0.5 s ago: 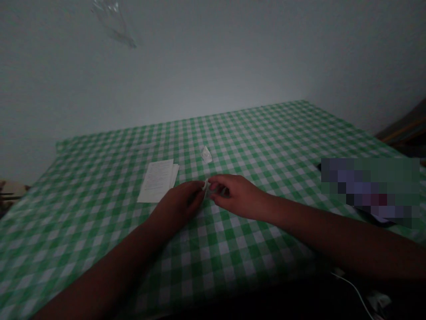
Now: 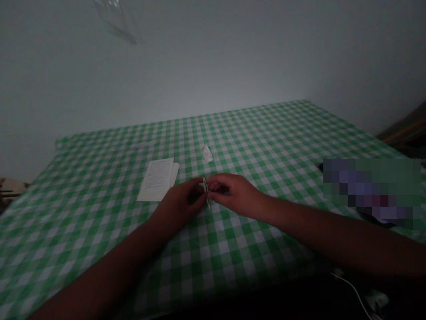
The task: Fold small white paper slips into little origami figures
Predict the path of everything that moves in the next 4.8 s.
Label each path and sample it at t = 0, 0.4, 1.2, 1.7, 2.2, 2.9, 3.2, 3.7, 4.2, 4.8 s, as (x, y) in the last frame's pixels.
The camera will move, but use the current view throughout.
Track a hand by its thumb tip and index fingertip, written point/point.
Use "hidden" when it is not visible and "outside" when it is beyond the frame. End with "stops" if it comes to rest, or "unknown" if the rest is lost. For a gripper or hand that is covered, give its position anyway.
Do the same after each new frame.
small folded white paper slip: (207, 192) (209, 192) (213, 192) (214, 195) (215, 195) (218, 194) (218, 195) (217, 191) (206, 186) (208, 185)
left hand: (207, 196)/(207, 184) (208, 200)/(208, 184) (210, 204)/(214, 186) (207, 204)/(218, 185) (210, 205)/(217, 184) (215, 202)/(220, 178) (219, 205)/(220, 177) (219, 204)/(217, 179) (209, 198)/(207, 175) (203, 197)/(206, 189)
right hand: (208, 196)/(204, 189) (209, 193)/(210, 192) (216, 193)/(215, 191) (217, 190)/(217, 189) (216, 195)/(215, 190) (215, 191)/(218, 188) (216, 190)/(219, 189) (213, 191)/(218, 187) (226, 193)/(210, 184) (217, 191)/(211, 193)

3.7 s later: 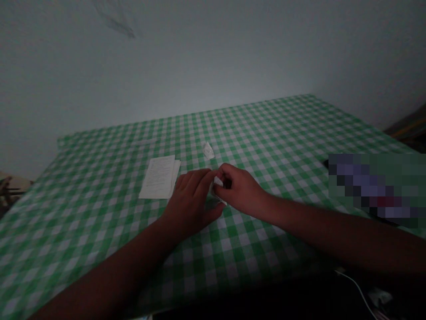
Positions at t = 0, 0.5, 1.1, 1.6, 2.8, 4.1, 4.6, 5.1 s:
small folded white paper slip: (219, 188) (208, 183) (210, 182) (210, 182) (210, 184) (212, 193) (212, 192) (216, 192)
left hand: (220, 201)/(218, 176) (211, 195)/(208, 172) (205, 194)/(208, 186) (204, 191)/(204, 189) (207, 189)/(205, 183) (210, 189)/(205, 192) (206, 187)/(203, 190) (209, 192)/(208, 193)
right hand: (215, 188)/(220, 184) (228, 190)/(211, 181) (219, 188)/(213, 190) (217, 187)/(216, 189) (213, 187)/(212, 178) (211, 193)/(209, 191) (212, 189)/(210, 185) (216, 183)/(215, 186)

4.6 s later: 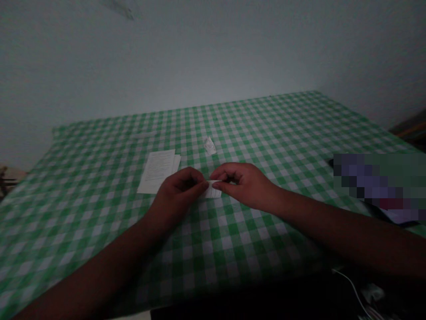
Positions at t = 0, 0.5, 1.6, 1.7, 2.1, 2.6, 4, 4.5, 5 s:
left hand: (207, 183)/(204, 186) (209, 188)/(208, 189) (209, 188)/(209, 189) (209, 188)/(209, 188) (208, 189)/(209, 189) (208, 186)/(207, 187) (211, 201)/(214, 192) (204, 203)/(215, 193) (210, 202)/(213, 193)
right hand: (214, 186)/(211, 181) (217, 180)/(216, 182) (215, 183)/(217, 186) (215, 183)/(217, 185) (218, 183)/(217, 184) (217, 179)/(214, 181) (216, 196)/(216, 188) (220, 203)/(216, 188) (220, 200)/(216, 188)

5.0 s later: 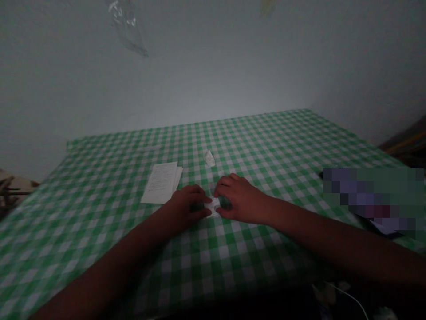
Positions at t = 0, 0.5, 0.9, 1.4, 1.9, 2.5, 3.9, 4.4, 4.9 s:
small folded white paper slip: (212, 206) (214, 207) (214, 207) (214, 208) (214, 209) (215, 212) stops
left hand: (209, 213)/(213, 204) (209, 212)/(214, 203) (209, 212)/(213, 203) (210, 211)/(214, 204) (208, 211)/(215, 204) (209, 212)/(214, 210) (211, 214)/(219, 213) stops
right hand: (219, 210)/(215, 199) (218, 198)/(221, 194) (222, 210)/(223, 202) (219, 201)/(226, 199) (219, 199)/(218, 202) (223, 207)/(222, 210) (224, 215)/(223, 211) (223, 207)/(223, 206) (222, 221)/(223, 213)

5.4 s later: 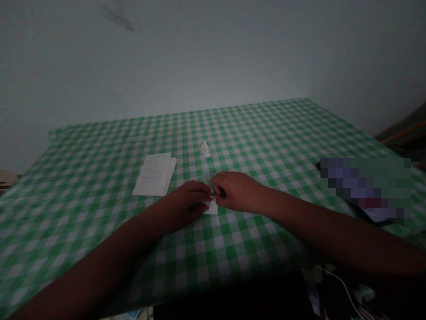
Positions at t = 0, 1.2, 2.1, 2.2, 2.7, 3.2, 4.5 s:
small folded white paper slip: (212, 206) (211, 199) stops
left hand: (206, 206)/(214, 203) (205, 212)/(211, 205) (207, 199)/(205, 202) (206, 197)/(204, 200) (205, 196)/(201, 201) (206, 197)/(202, 201) (205, 196)/(202, 197)
right hand: (218, 196)/(220, 194) (217, 204)/(214, 200) (217, 192)/(220, 197) (216, 192)/(219, 196) (212, 190)/(220, 192) stops

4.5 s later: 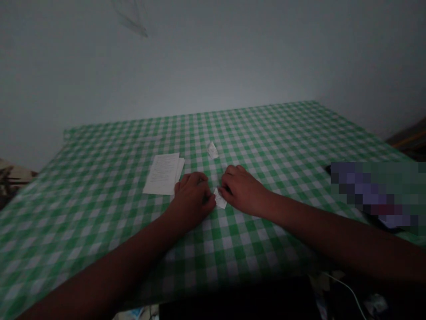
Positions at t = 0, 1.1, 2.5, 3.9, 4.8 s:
small folded white paper slip: (220, 199) (219, 198) (215, 189) stops
left hand: (212, 197)/(209, 198) (209, 203)/(216, 198) (211, 192)/(216, 191) (210, 191)/(216, 195) (209, 191)/(216, 191)
right hand: (220, 189)/(225, 190) (218, 188)/(223, 187) (219, 193)/(216, 196) (217, 190)/(217, 192) (220, 189)/(217, 191)

